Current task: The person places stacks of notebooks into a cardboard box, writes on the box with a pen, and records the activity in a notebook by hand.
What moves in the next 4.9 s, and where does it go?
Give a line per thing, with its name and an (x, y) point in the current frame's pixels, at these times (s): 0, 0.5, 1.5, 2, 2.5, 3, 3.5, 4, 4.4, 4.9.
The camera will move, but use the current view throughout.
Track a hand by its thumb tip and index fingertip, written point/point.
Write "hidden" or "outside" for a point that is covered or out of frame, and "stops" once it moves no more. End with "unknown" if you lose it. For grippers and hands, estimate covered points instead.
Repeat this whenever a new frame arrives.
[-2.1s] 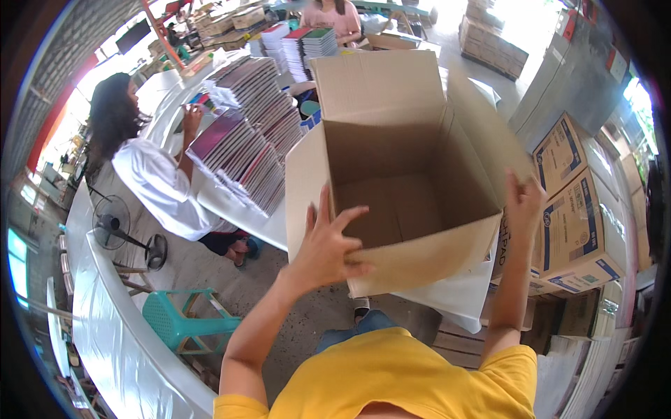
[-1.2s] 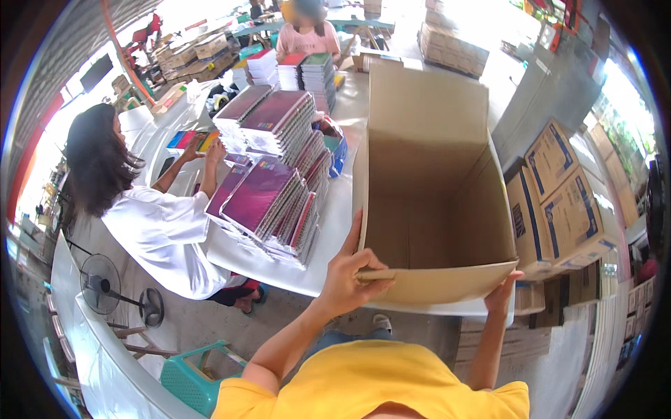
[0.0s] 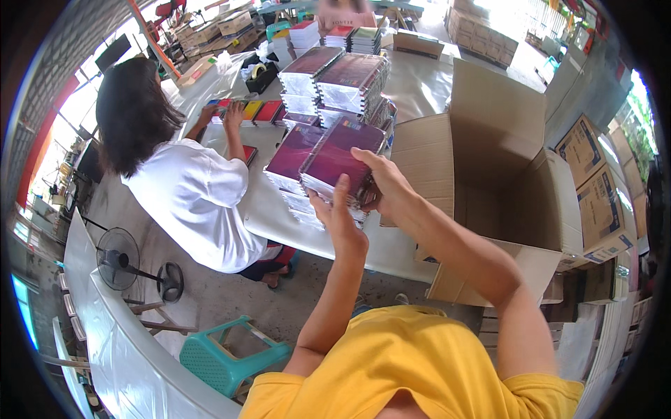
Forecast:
open cardboard box: (498, 199) (498, 199) (498, 199) (498, 199) (491, 182) (478, 188) (488, 183) (483, 186) stops
wrapped purple notebook pack: (342, 159) (431, 180) (412, 163) (390, 194) (490, 179) (453, 205) (463, 199) stops
wrapped purple notebook pack: (341, 194) (475, 215) (498, 168) (447, 186) (438, 189) stops
wrapped purple notebook pack: (352, 75) (352, 75) (352, 75) (352, 75) (352, 75) (352, 75) (352, 75) (352, 76) (402, 102) (388, 127)
wrapped purple notebook pack: (351, 102) (351, 102) (351, 102) (351, 102) (351, 102) (351, 102) (351, 102) (352, 102) (448, 102) (479, 188)
left hand: (340, 178)/(324, 171) (396, 212)/(361, 117) (382, 156)/(410, 146) (362, 209)/(379, 183) (451, 243)/(446, 218) (440, 263)/(424, 251) (439, 269)/(434, 241) (353, 89)/(320, 103) (378, 102)/(378, 97) (364, 128)/(384, 116)
right hand: (354, 148)/(356, 161) (493, 192)/(455, 171) (515, 144)/(486, 148) (444, 163)/(452, 165) (487, 163)/(491, 163) (444, 207)/(453, 188) (453, 187)/(456, 181) (353, 66)/(360, 87) (459, 93)/(425, 89) (480, 170)/(472, 179)

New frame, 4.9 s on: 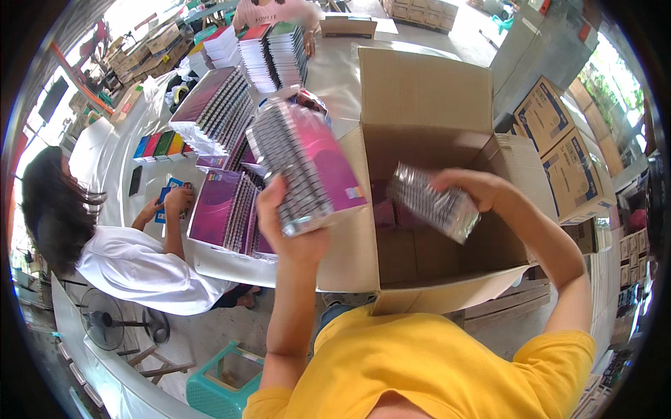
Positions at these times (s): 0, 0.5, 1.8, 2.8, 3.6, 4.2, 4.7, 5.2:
wrapped purple notebook pack: (304, 162) (336, 208) (413, 254) stops
wrapped purple notebook pack: (433, 201) hidden (384, 259) stops
wrapped purple notebook pack: (207, 102) (207, 102) (215, 89) (314, 170) (379, 184) (447, 250) stops
wrapped purple notebook pack: (220, 124) (220, 124) (219, 121) (442, 192) (442, 199) (442, 202) hidden hidden
wrapped purple notebook pack: (217, 207) (217, 207) (217, 207) (217, 207) (217, 207) (217, 207) (217, 211) (240, 203)
wrapped purple notebook pack: hidden hidden hidden hidden (235, 226) (235, 226) (235, 226) (233, 240)
left hand: (267, 183)/(294, 152) (310, 253)/(325, 188) (220, 140)/(201, 122) (342, 188)/(298, 138) (402, 227)/(369, 157) (199, 263)/(172, 211) (221, 258)/(189, 235) (256, 256)/(206, 231)
right hand: (432, 183)/(424, 192) (402, 171)/(375, 179) (212, 75)/(247, 87) (425, 199)/(428, 145) (446, 192)/(414, 84) (441, 259)/(441, 243) (345, 166)/(346, 170) (215, 189)/(246, 197)

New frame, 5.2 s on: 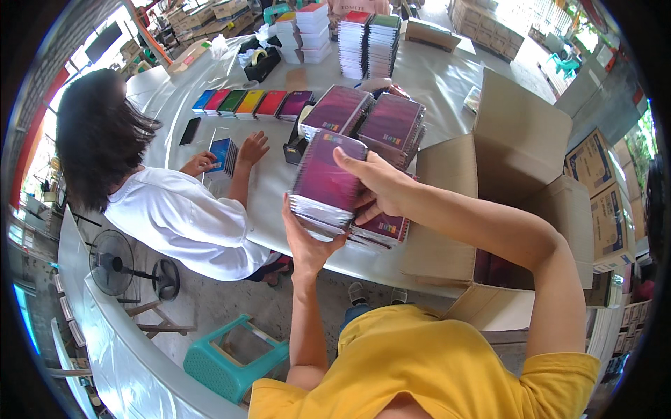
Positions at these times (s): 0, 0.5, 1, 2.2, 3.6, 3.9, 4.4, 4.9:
wrapped purple notebook pack: (329, 175) (365, 184) (355, 209) (490, 208) hidden hidden hidden hidden
wrapped purple notebook pack: (323, 209) (500, 173) (467, 208) (467, 205) hidden hidden hidden hidden
wrapped purple notebook pack: (335, 110) (335, 110) (335, 110) (335, 110) (307, 113) (296, 156) (329, 245) (318, 283)
wrapped purple notebook pack: hidden (329, 138) (329, 138) (329, 138) (353, 132) (357, 157) (375, 235) (363, 254)
wrapped purple notebook pack: (391, 123) (391, 123) (391, 123) (391, 123) (444, 102) (529, 147) (487, 235) (485, 248)
wrapped purple notebook pack: (396, 150) (396, 150) (396, 150) (396, 150) (402, 110) (489, 144) (484, 263) (474, 255)
left hand: (342, 232)/(296, 194) (372, 241)/(386, 229) (430, 274)/(357, 242) (330, 162)/(295, 149) (276, 126)/(316, 103) (295, 171)/(325, 151) (338, 235)/(381, 192) (316, 296)/(348, 242)
right hand: (332, 151)/(347, 170) (515, 175)/(488, 167) (478, 187)/(477, 186) (497, 189)/(508, 182) (472, 109)/(445, 101) (544, 151)/(510, 133) (495, 231)/(478, 240) (489, 251)/(486, 251)

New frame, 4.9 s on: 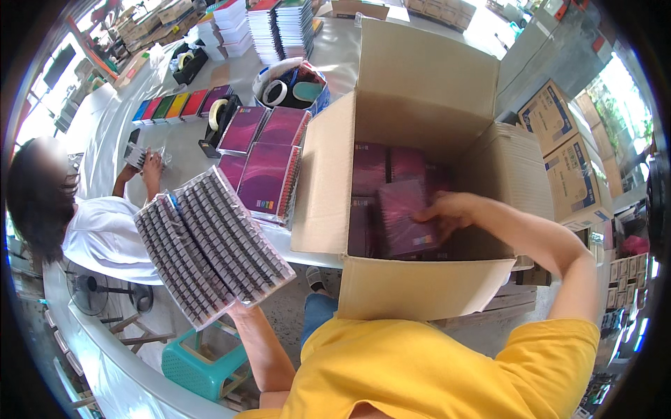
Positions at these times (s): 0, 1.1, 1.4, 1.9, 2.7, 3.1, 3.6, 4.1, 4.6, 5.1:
wrapped purple notebook pack: (183, 262) (266, 195) (201, 176) (289, 136) (454, 240) (435, 232) hidden hidden hidden hidden
wrapped purple notebook pack: (239, 233) (383, 144) (447, 161) (443, 179) (443, 179) (443, 179) (443, 179) (443, 179) hidden hidden
wrapped purple notebook pack: (231, 171) (231, 171) (231, 171) (231, 171) (231, 171) (231, 171) (233, 184) (203, 177) (185, 172) (212, 177)
wrapped purple notebook pack: (268, 180) (268, 180) (268, 180) (268, 180) (268, 180) (268, 180) (283, 179) (254, 191) (358, 167) (397, 150)
left hand: (189, 275)/(214, 222) (206, 192)/(299, 140) (163, 213)/(212, 128) (260, 176)/(270, 116) (182, 164)/(181, 137) (213, 194)/(202, 183) (224, 191)/(230, 188) (219, 196)/(198, 172) (180, 191)/(176, 171) (182, 202)/(197, 181)
right hand: (412, 219)/(414, 219) (397, 181)/(410, 91) (434, 178)/(444, 141) (396, 153)/(408, 91) (440, 237)/(444, 224) (420, 172)/(422, 163) (280, 175)/(308, 184) (244, 196)/(287, 170) (388, 196)/(396, 156) (405, 146)/(407, 149)

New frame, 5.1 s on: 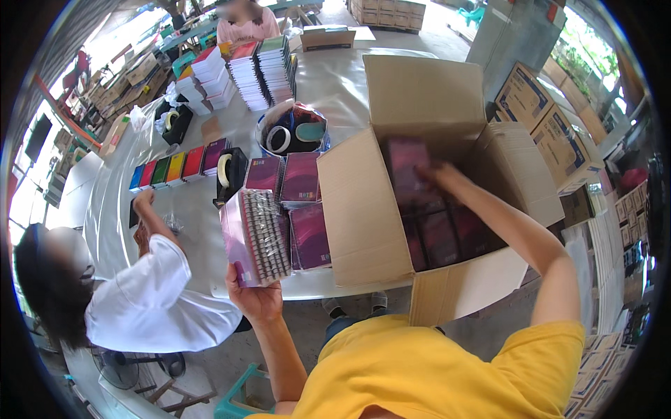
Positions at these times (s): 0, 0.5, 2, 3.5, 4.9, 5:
wrapped purple notebook pack: (257, 237) (426, 161) hidden (432, 181) stops
wrapped purple notebook pack: (409, 171) hidden (401, 187) stops
wrapped purple notebook pack: (270, 243) (270, 243) (455, 164) hidden (463, 176) (463, 176)
wrapped purple notebook pack: hidden hidden (272, 257) (460, 190) (417, 241) (417, 241)
wrapped purple notebook pack: hidden hidden hidden (277, 247) (451, 230) (447, 236)
wrapped purple notebook pack: (263, 174) (263, 174) (263, 174) (263, 174) (260, 183) (264, 190)
left hand: (228, 267)/(238, 244) (461, 266)/(395, 160) (409, 278)/(322, 244) (303, 271)/(287, 277) (263, 193)/(243, 203) (271, 200)/(240, 203)
right hand: (418, 167)/(418, 168) (459, 142)/(433, 143) (488, 203)/(489, 93) (480, 168)/(457, 181) (452, 231)/(455, 187) (452, 252)/(448, 209)

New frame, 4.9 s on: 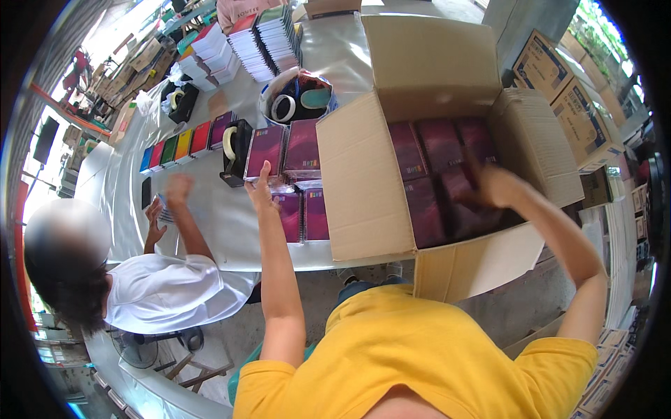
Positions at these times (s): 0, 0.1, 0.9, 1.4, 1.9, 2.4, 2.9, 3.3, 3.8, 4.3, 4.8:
wrapped purple notebook pack: (266, 153) (270, 160) (503, 143) (502, 201) stops
wrapped purple notebook pack: (288, 217) (288, 217) (288, 217) (274, 220) (488, 135) (407, 138) stops
wrapped purple notebook pack: hidden hidden (271, 161) (271, 161) (271, 161) (271, 164) (271, 139) (501, 121) (445, 132) (456, 134) (455, 137)
wrapped purple notebook pack: hidden hidden hidden hidden hidden hidden hidden (274, 172) (279, 171) (250, 146) (520, 122)
left hand: (269, 163)/(251, 174) (277, 170)/(247, 175) (287, 220)/(250, 228) (289, 242)/(255, 244) (370, 231)/(292, 195) (280, 173)/(254, 178) (313, 182)/(246, 175) (296, 194)/(269, 187) (289, 180)/(264, 191) (282, 177)/(220, 182) (299, 211)/(264, 214)
right hand: (464, 203)/(469, 155) (465, 225)/(462, 179) (500, 159)/(508, 92) (490, 201)/(503, 179) (520, 159)/(485, 116) (412, 171)/(416, 116) (427, 168)/(408, 81) (486, 134)/(508, 78) (451, 170)/(434, 124) (449, 158)/(452, 93) (511, 146)/(535, 78)

